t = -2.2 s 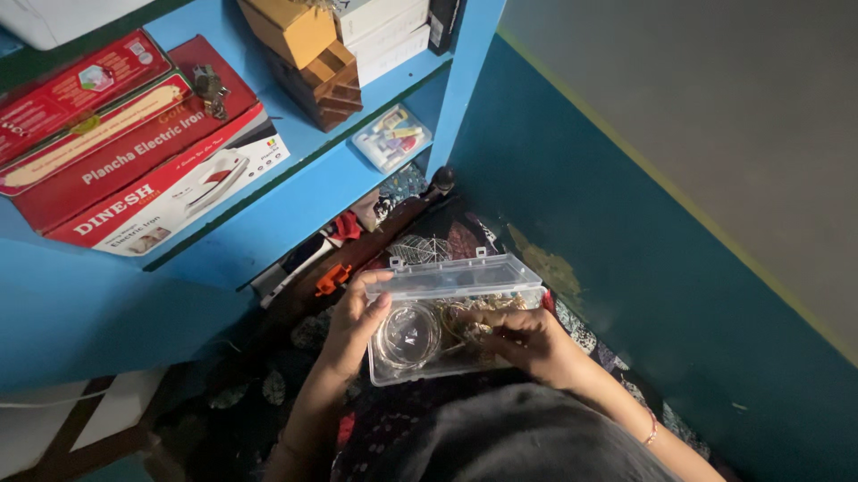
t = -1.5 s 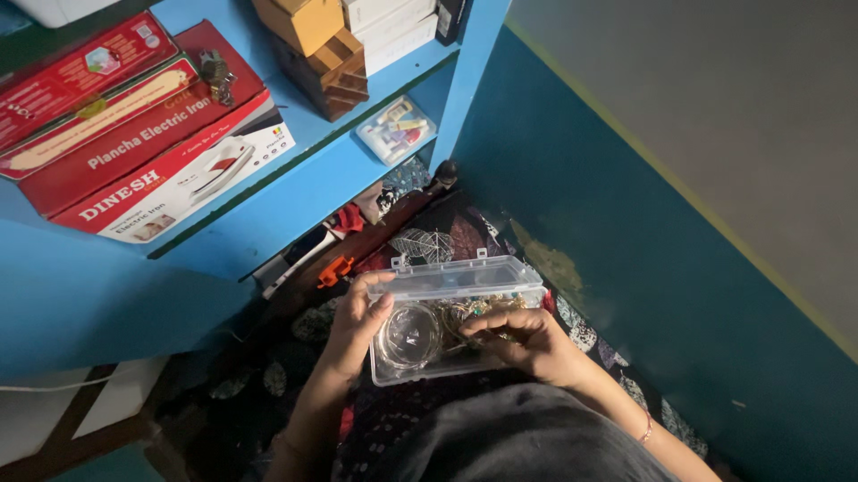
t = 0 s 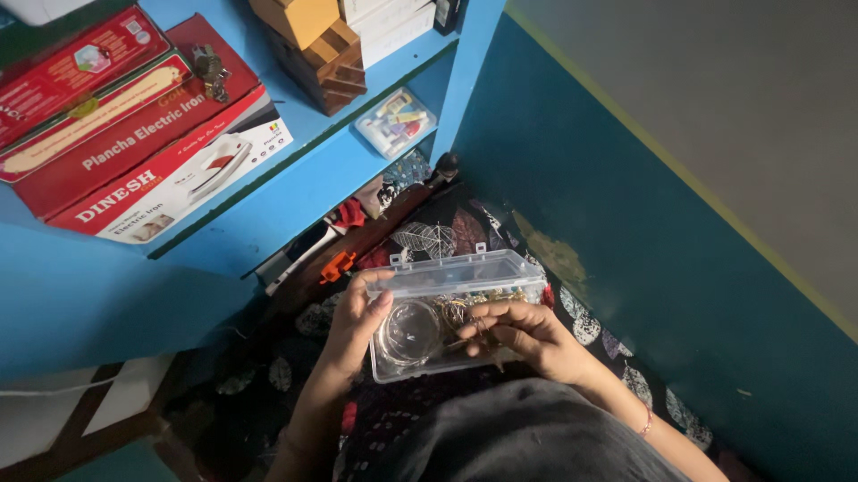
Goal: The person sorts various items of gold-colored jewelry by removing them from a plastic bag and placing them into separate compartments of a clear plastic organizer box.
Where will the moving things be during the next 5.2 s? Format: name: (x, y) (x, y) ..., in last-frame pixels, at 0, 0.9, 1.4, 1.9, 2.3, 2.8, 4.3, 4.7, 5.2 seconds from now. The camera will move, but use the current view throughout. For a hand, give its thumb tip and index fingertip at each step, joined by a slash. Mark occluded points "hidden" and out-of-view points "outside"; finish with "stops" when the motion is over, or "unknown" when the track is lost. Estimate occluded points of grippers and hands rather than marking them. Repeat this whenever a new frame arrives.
clear plastic hinged jewelry box: (454, 316) (455, 315) (454, 316) (455, 314) (454, 315) (457, 316) (452, 304) (394, 272) (354, 189)
small gold jewelry piece: hidden hidden hidden (477, 317) (496, 317) (506, 320) (628, 344) (622, 344) (552, 312)
left hand: (389, 297)/(390, 277) (389, 295)/(390, 275) (389, 296)/(392, 276) (390, 295)/(393, 275) (392, 295)/(393, 275) (390, 298)/(392, 277) (383, 319)/(366, 302) (359, 291)/(344, 282) (334, 228)/(312, 206)
right hand: (497, 333)/(471, 313) (488, 357)/(476, 308) (490, 352)/(470, 299) (497, 349)/(475, 304) (511, 348)/(487, 292) (523, 334)/(503, 292) (647, 356)/(626, 309) (635, 354)/(620, 311) (570, 325)/(555, 291)

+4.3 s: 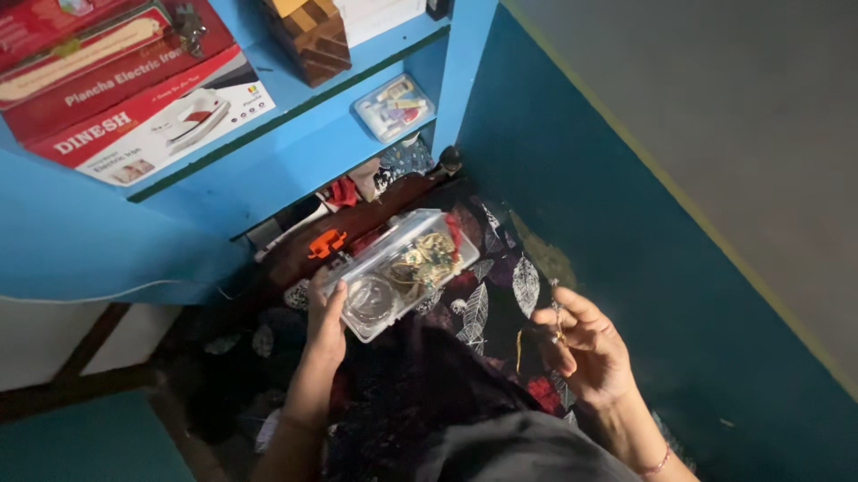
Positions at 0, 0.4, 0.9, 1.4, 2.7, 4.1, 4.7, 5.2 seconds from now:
clear plastic hinged jewelry box: (399, 273) (364, 246) (339, 167) (332, 165) (322, 151) stops
small gold jewelry piece: (558, 328) (559, 331) (506, 299) (484, 309) (498, 284) (555, 359) (547, 358) (547, 357)
left hand: (342, 285)/(333, 270) (334, 263)/(324, 255) (321, 202)/(304, 180) (313, 185)/(300, 178) (491, 268)/(503, 264) (534, 353)/(532, 354) (532, 350)/(532, 349) (532, 339)/(534, 347)
right hand: (575, 341)/(561, 294) (571, 343)/(561, 299) (521, 312)/(513, 280) (493, 320)/(489, 292) (506, 300)/(493, 252) (569, 376)/(561, 331) (557, 370)/(544, 343) (560, 364)/(551, 348)

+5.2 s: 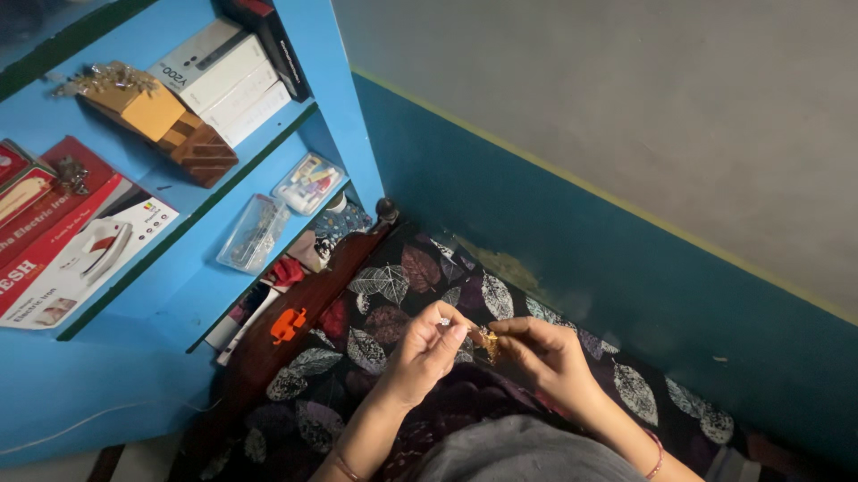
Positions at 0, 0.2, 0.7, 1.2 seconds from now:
right hand: (505, 343)/(493, 331) (499, 346)/(498, 328) (482, 359)/(490, 329) (495, 344)/(492, 335)

